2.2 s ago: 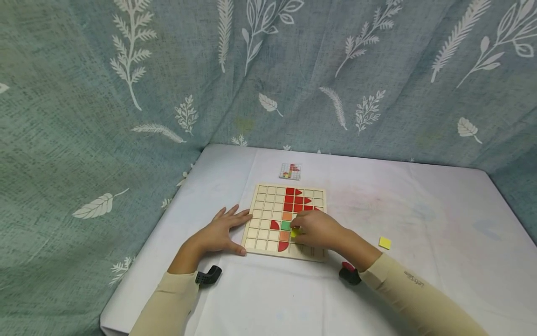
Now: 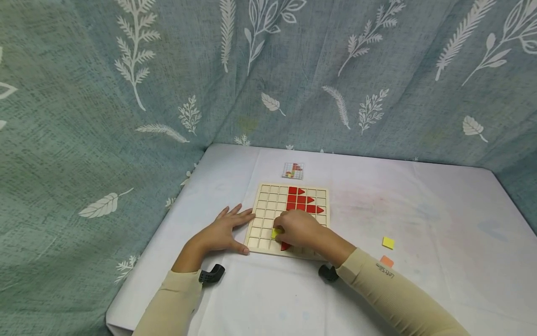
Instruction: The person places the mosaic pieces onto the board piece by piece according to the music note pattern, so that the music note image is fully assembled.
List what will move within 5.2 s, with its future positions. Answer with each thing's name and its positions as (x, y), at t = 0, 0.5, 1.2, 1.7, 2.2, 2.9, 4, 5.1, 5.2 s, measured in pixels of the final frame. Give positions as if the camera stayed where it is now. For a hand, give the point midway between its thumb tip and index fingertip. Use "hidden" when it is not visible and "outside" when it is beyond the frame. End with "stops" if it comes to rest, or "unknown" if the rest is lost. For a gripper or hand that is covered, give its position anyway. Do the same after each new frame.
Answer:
yellow square tile: (388, 243) (388, 243) (388, 243) (388, 243) (388, 243) (388, 243) (385, 239) (321, 238) (313, 239)
right hand: (265, 236) (265, 236) (283, 220) (282, 222) (291, 222) (350, 230) (373, 242) (309, 238) (303, 239)

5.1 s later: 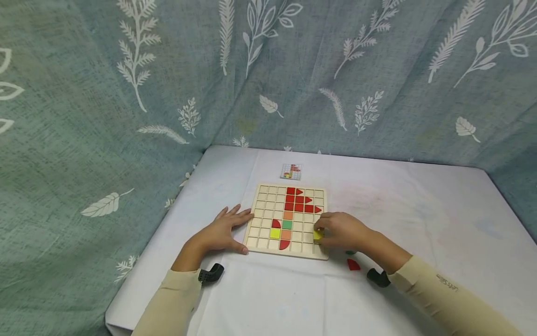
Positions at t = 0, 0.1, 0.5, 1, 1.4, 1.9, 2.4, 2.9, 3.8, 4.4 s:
yellow square tile: (318, 236) (311, 237) (292, 237) (280, 240) (276, 240) stops
right hand: (306, 237) (300, 238) (282, 239) (271, 243) (266, 243) (263, 244) (264, 245) (265, 242) (319, 226) (339, 256)

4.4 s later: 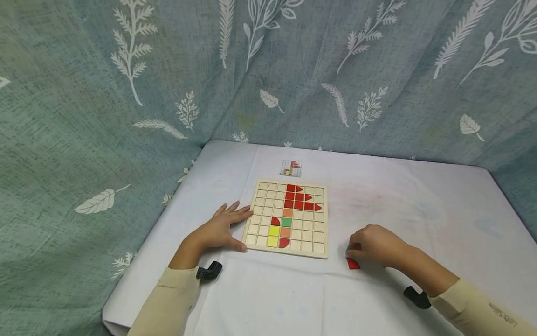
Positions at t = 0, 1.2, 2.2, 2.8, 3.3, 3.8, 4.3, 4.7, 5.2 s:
red quarter-circle tile: (353, 264) (345, 239) (298, 226) (275, 222) (269, 220) stops
right hand: (340, 255) (334, 242) (288, 228) (266, 223) (258, 220) (255, 221) stops

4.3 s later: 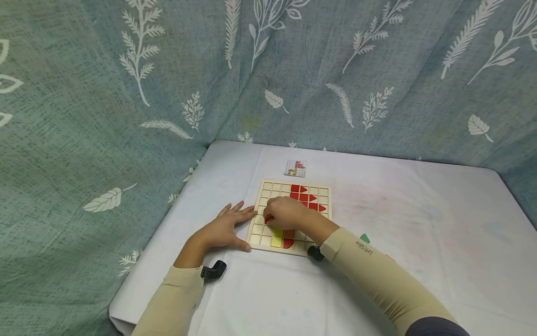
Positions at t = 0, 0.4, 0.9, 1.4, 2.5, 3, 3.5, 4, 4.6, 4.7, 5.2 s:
right hand: (258, 222) (259, 223) (259, 222) (262, 217) (306, 217) (328, 218) (348, 234) (363, 248) (375, 262) stops

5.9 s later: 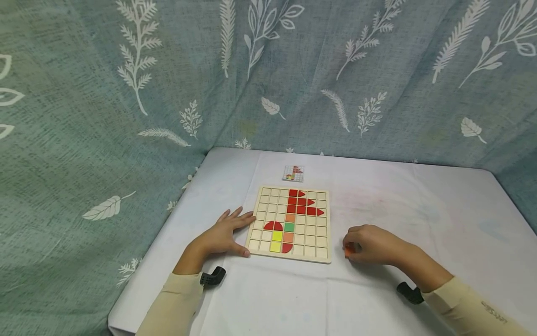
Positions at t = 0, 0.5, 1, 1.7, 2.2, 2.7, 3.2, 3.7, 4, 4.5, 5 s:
orange square tile: (348, 251) (325, 245) (304, 240) (284, 233) (271, 233) (266, 234) stops
right hand: (335, 253) (312, 246) (291, 240) (271, 234) (258, 234) (254, 235) (252, 236) (253, 235) (254, 235) (273, 230) (293, 227)

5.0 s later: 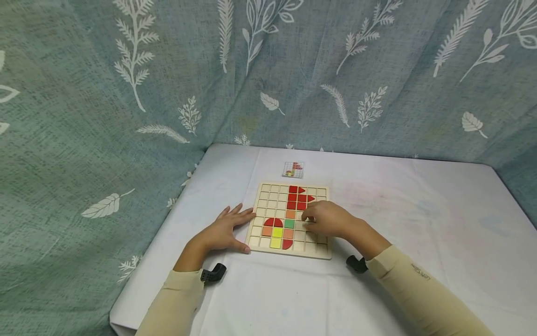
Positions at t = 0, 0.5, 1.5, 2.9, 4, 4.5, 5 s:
green quarter-circle tile: (363, 238) (363, 238) (364, 237) (339, 232) (300, 233) (288, 235) (277, 235)
right hand: (293, 224) (323, 224) (353, 238) (327, 233) (287, 235) (277, 236) (266, 237)

